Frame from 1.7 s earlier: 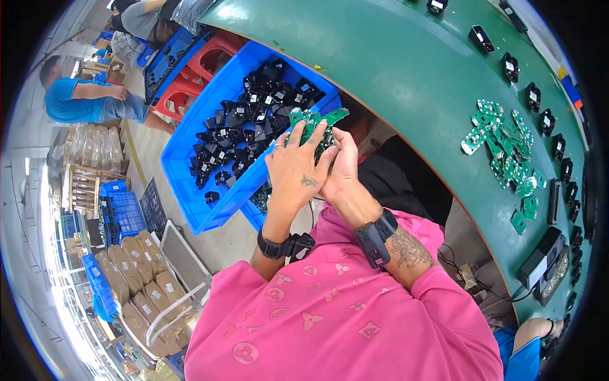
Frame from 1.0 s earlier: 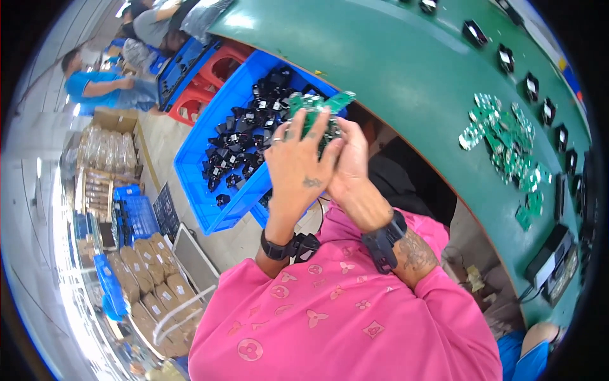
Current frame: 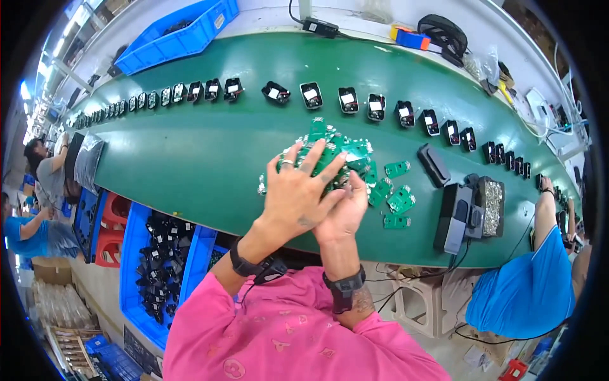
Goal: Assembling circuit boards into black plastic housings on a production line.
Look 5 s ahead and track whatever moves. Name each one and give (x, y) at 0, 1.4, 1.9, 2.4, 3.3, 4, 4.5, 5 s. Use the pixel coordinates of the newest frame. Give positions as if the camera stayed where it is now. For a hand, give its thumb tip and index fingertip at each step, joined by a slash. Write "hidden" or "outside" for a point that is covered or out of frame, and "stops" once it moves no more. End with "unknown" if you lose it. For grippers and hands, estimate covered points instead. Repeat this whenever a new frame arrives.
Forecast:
bunch of green circuit boards: (324, 157) (293, 170) (318, 177) hidden hidden hidden hidden hidden
pile of green circuit boards: (379, 186) (379, 186) (355, 185) (348, 180) stops
bunch of black plastic housings: (212, 90) (212, 90) (212, 90) (212, 90) (226, 93) (164, 217) hidden hidden
left hand: (337, 192)/(345, 156) (286, 223)/(294, 154) (319, 237)/(317, 156) (250, 125)/(218, 84) (234, 100)/(219, 91) (183, 218)/(166, 209) (128, 207)/(121, 209) (180, 92)/(177, 86)
right hand: (355, 173)/(338, 155) (398, 208)/(422, 194) (386, 202)/(412, 187) unknown

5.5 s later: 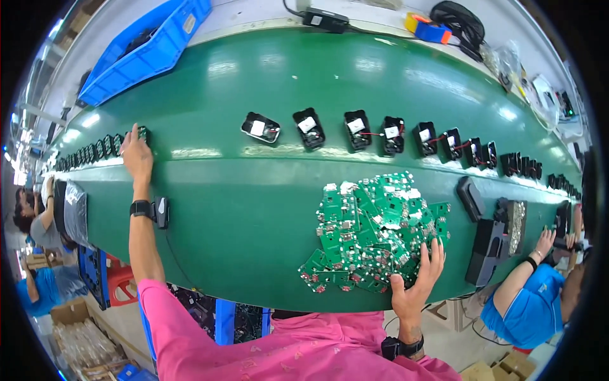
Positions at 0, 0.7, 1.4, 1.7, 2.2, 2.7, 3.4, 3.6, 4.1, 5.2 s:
black plastic housing: (260, 127) (264, 162) (315, 255) (325, 264) (346, 266) (372, 261) (408, 238) (396, 218) (397, 224) (400, 227)
green circuit board: hidden hidden (327, 264) (382, 279) (371, 290) (389, 265) (413, 247) (410, 234) (403, 244) (407, 244)
left hand: (139, 140)/(133, 126) (275, 173)/(277, 156) (326, 258)/(337, 259) (332, 266)/(343, 259) (357, 268)/(356, 262) (374, 273)/(378, 229) (394, 252)/(396, 214) (382, 241)/(378, 200) (376, 250)/(393, 214) (382, 255)/(384, 208)

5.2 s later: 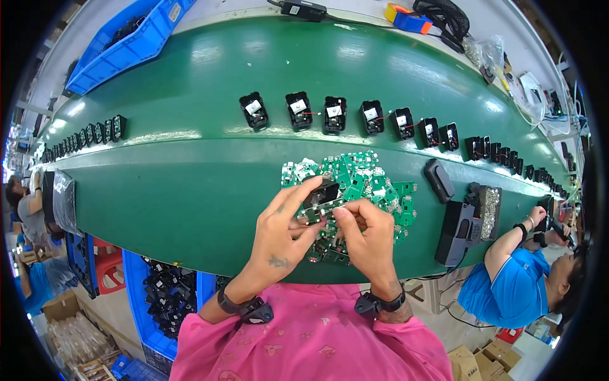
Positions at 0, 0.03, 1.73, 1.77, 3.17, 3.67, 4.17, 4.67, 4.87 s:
black plastic housing: (321, 194) (322, 194) (297, 193) (287, 186) (193, 108) stops
black plastic housing: (254, 110) (254, 110) (254, 110) (254, 110) (322, 202) (329, 197) (343, 209) stops
green circuit board: (321, 210) (321, 210) (296, 195) (287, 188) (193, 107) stops
green circuit board: hidden hidden hidden hidden (327, 227) (344, 225) (336, 247) (347, 237) (353, 241)
left hand: (320, 226)/(319, 179) (319, 226)/(318, 180) (284, 189)/(284, 172) (277, 185)/(278, 168) (329, 224)/(345, 203) (325, 221)/(346, 196) (341, 233)/(349, 226) (333, 239)/(351, 224) (335, 236)/(356, 218)
right hand: (337, 214)/(341, 209) (335, 215)/(340, 210) (299, 196)/(297, 169) (293, 195)/(293, 167) (340, 232)/(339, 215) (356, 225)/(357, 211) (348, 247)/(345, 228) (356, 235)/(358, 219) (370, 236)/(372, 222)

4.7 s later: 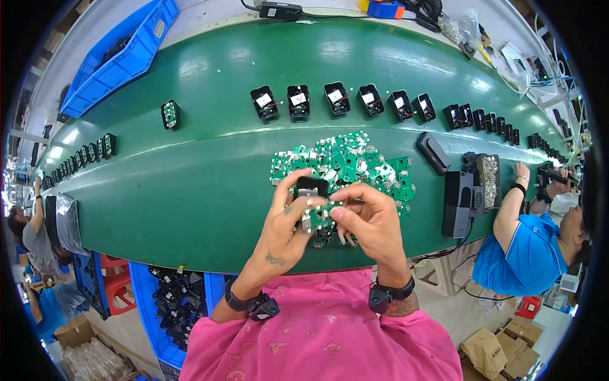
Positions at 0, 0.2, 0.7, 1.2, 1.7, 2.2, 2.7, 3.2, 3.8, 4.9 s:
black plastic housing: (310, 193) (310, 192) (314, 190) (327, 197) (320, 189) (326, 186) (325, 185) (322, 187) (316, 189) (335, 195)
green circuit board: (322, 217) (328, 220) (327, 210) (317, 212) (321, 203) (325, 205) (325, 205) (333, 200) (321, 204) (336, 199)
left hand: (310, 223)/(325, 204) (312, 219)/(329, 197) (314, 219)/(326, 186) (323, 213)/(319, 176) (314, 208)/(305, 175) (319, 209)/(320, 178) (319, 209)/(320, 179) (322, 213)/(330, 185) (324, 216)/(319, 174) (328, 211)/(327, 178)
right hand: (331, 215)/(331, 197) (345, 213)/(345, 198) (335, 210)/(334, 197) (328, 212)/(326, 201) (331, 213)/(334, 212) (333, 217)/(338, 216) (337, 213)/(338, 213) (337, 215)/(337, 214) (335, 207)/(342, 207) (342, 197)/(353, 207)

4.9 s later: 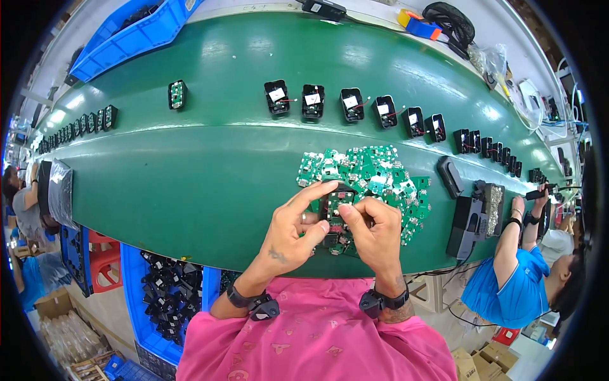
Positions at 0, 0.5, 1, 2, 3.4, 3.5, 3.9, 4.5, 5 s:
black plastic housing: (339, 207) (328, 200) (236, 134) (216, 98) stops
black plastic housing: (277, 97) (277, 97) (277, 97) (266, 158) (346, 195) (349, 196) (347, 194) (349, 205) (335, 205)
green circuit board: (339, 211) (328, 200) (238, 132) (216, 97) stops
green circuit board: hidden hidden hidden (319, 186) (335, 209) (337, 210) (340, 207) (343, 219) (345, 209)
left hand: (327, 220)/(331, 186) (320, 199)/(316, 185) (231, 126)/(232, 117) (284, 171)/(289, 157) (343, 215)/(337, 175) (344, 215)/(337, 177) (343, 216)/(335, 181) (332, 228)/(351, 198) (327, 226)/(344, 199)
right hand: (343, 207)/(353, 219) (331, 199)/(333, 177) (335, 182)/(337, 165) (325, 189)/(330, 181) (352, 218)/(355, 199) (347, 222)/(345, 210) (357, 219)/(359, 216) (349, 229)/(351, 229) (338, 227)/(341, 225)

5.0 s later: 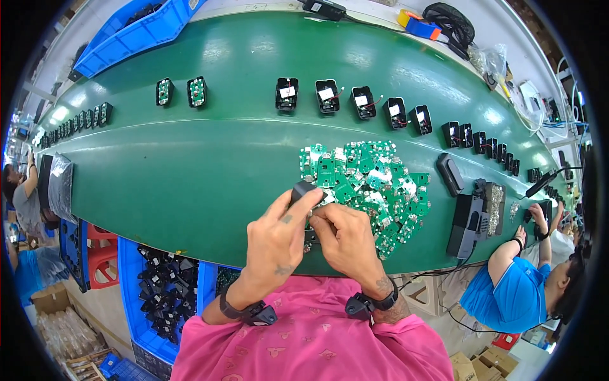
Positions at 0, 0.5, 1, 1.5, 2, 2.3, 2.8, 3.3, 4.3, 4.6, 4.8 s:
black plastic housing: (306, 195) (307, 200) (306, 201) (318, 200) (302, 188) (288, 178) (255, 142) (236, 92) stops
black plastic housing: (286, 95) (286, 95) (286, 95) (286, 95) (286, 95) (286, 95) (286, 95) (281, 97) (324, 203) (333, 195) (342, 190)
green circuit board: (322, 202) (320, 203) (302, 214) (318, 205) (302, 190) (288, 180) (257, 141) (236, 91) stops
green circuit board: hidden hidden hidden hidden hidden hidden hidden hidden (333, 187) (334, 198) (336, 206)
left hand: (302, 219)/(317, 190) (308, 221)/(305, 185) (295, 211)/(296, 184) (309, 211)/(312, 176) (295, 187)/(296, 168) (282, 177)/(282, 160) (250, 136)/(250, 123) (286, 114)/(281, 73) (331, 198)/(339, 205) (339, 210)/(343, 179) (339, 210)/(334, 171)
right hand: (314, 220)/(318, 218) (319, 212)/(328, 213) (308, 223)/(314, 230) (326, 203)/(334, 212) (308, 190)/(305, 167) (294, 178)/(294, 155) (315, 176)/(319, 149) (329, 170)/(336, 144) (347, 202)/(348, 193) (351, 211)/(351, 203) (356, 214)/(352, 207)

